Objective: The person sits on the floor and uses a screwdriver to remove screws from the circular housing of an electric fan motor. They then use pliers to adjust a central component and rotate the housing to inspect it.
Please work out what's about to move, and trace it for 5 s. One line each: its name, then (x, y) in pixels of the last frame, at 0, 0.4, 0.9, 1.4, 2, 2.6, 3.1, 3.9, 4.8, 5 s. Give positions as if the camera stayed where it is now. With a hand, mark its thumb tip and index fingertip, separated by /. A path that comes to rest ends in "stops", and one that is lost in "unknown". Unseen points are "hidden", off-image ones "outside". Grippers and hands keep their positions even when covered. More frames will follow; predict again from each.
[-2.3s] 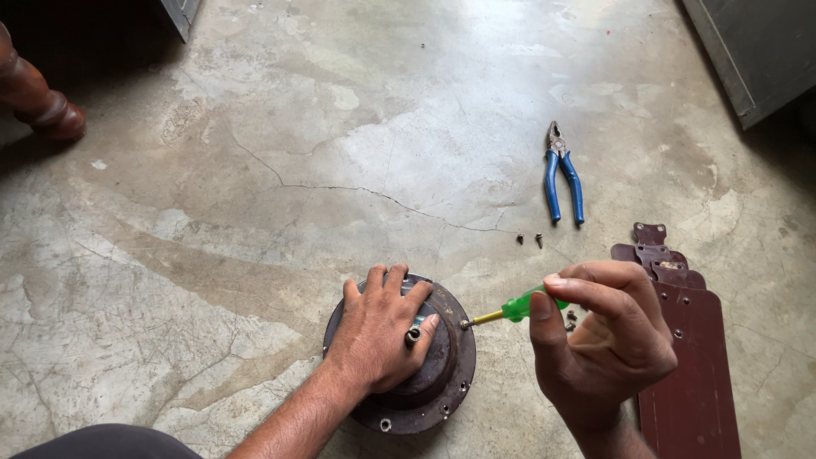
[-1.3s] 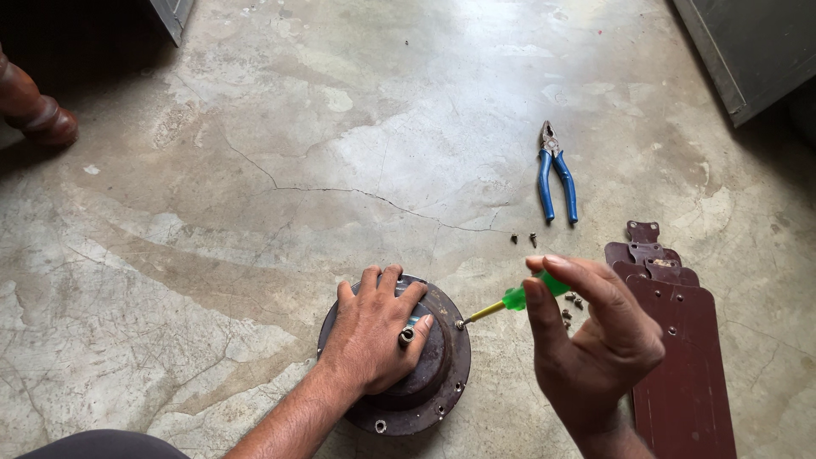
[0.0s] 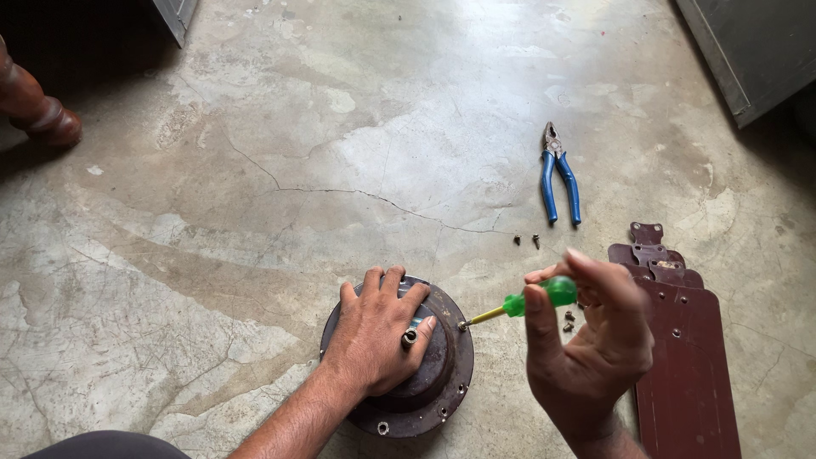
right hand: (533, 288)/(566, 259) (523, 296)/(543, 277) (525, 289)/(543, 269) (524, 291)/(545, 261) (525, 292)/(551, 270) (542, 288)/(552, 258) (520, 283)/(544, 247) (519, 285)/(533, 257) (531, 296)/(548, 262) (521, 291)/(530, 271)

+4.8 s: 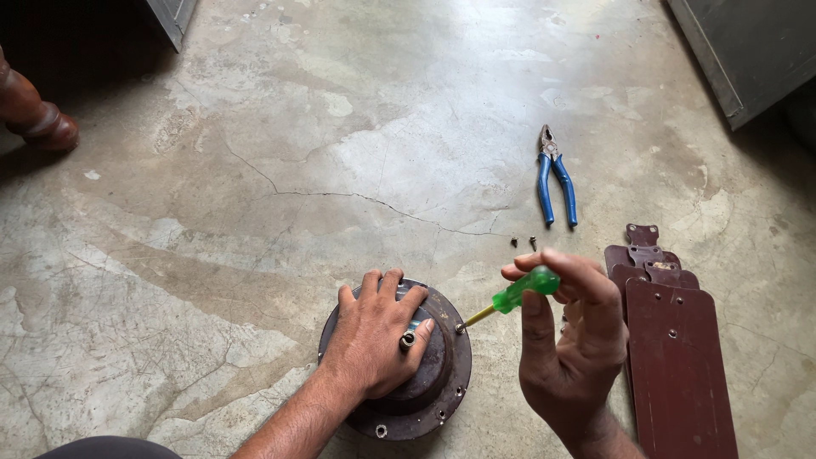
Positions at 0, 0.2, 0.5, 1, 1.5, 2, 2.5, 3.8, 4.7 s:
right hand: (528, 296)/(544, 262) (517, 291)/(526, 271) (519, 289)/(535, 258) (527, 290)/(528, 268) (509, 293)/(520, 264) (528, 291)/(530, 270) (525, 285)/(539, 255) (507, 295)/(517, 276) (512, 292)/(519, 271)

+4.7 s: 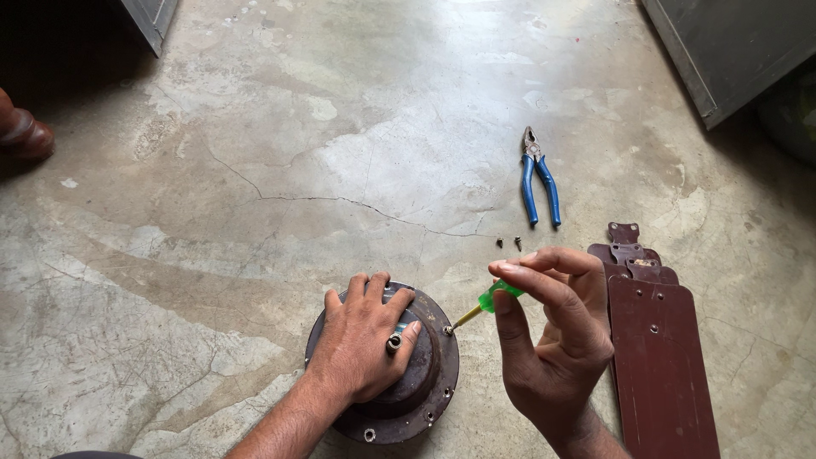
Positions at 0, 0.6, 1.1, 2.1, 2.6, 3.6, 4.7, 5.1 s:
right hand: (493, 293)/(500, 272) (487, 296)/(505, 279) (478, 301)/(498, 284) (483, 299)/(494, 283) (475, 306)/(492, 287) (484, 300)/(502, 269) (489, 296)/(512, 269) (487, 298)/(522, 269)

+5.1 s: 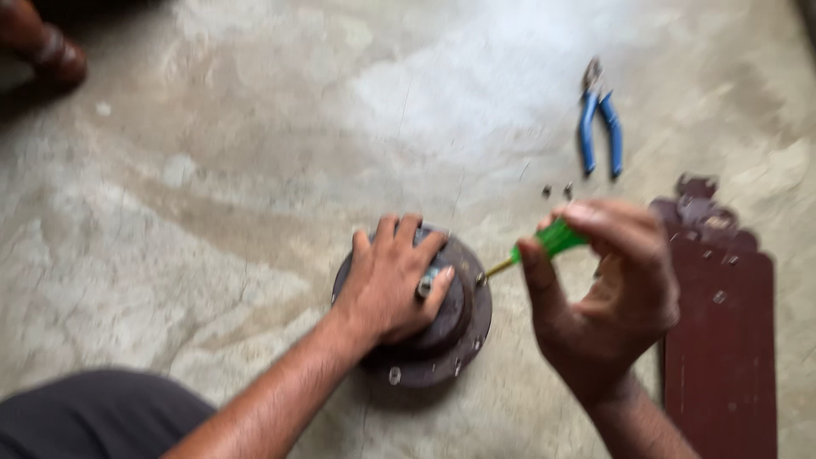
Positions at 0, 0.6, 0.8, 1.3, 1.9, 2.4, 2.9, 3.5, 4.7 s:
green-handled screwdriver: (520, 254) (525, 253) (524, 253) (516, 246) (532, 251) (562, 254) (564, 258) stops
left hand: (443, 279)/(437, 238) (441, 282)/(427, 242) (453, 295)/(427, 237) (433, 328)/(360, 244) (408, 325)/(355, 247) (403, 322)/(358, 253) stops
right hand: (528, 246)/(575, 215) (542, 240)/(589, 213) (546, 240)/(580, 214) (543, 240)/(575, 202) (538, 224)/(560, 186) (565, 228)/(587, 193) (562, 235)/(587, 196) (555, 240)/(579, 203) (578, 236)/(612, 184)

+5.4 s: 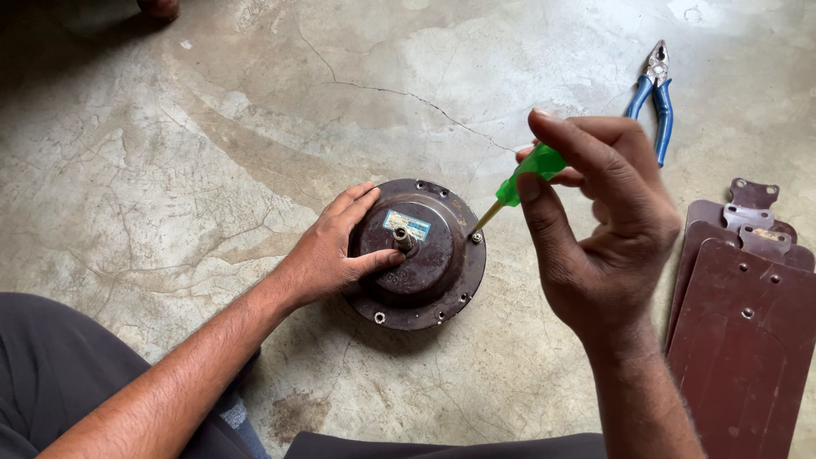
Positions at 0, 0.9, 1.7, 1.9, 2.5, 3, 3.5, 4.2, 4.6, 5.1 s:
green-handled screwdriver: (510, 191) (534, 183) (521, 196) (513, 197) (507, 185) stops
small metal screw: (476, 237) (476, 237) (476, 237) (476, 237) (473, 233) hidden hidden (450, 196) stops
right hand: (524, 170)/(538, 127) (578, 151)/(601, 124) (544, 234)/(546, 222) (537, 252)/(536, 242) (473, 244)/(471, 233) (482, 249)/(477, 239) (481, 231)/(467, 224) (539, 173)/(446, 146) (562, 171)/(450, 142) (557, 171)/(455, 145)

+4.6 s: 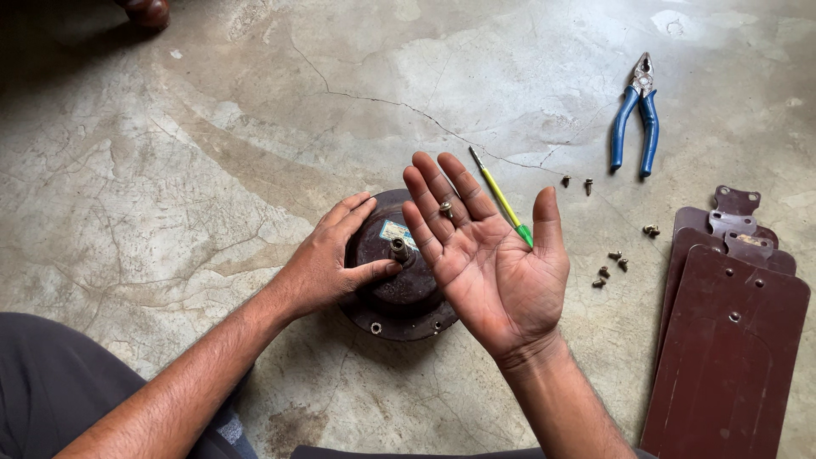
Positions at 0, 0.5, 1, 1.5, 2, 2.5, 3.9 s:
small metal screw: (446, 209) (449, 210) (451, 211) (456, 204) (483, 197) hidden hidden
left hand: (394, 272)/(370, 201) (397, 273)/(371, 195) (407, 274)/(384, 192) (392, 217)/(392, 167) (338, 165)/(393, 143) (410, 161)/(495, 125) (551, 262)/(555, 228)
right hand: (554, 184)/(444, 155) (549, 184)/(449, 158) (553, 184)/(449, 157) (570, 180)/(455, 152) (618, 191)/(488, 147) (512, 267)/(458, 154) (670, 152)/(625, 154)

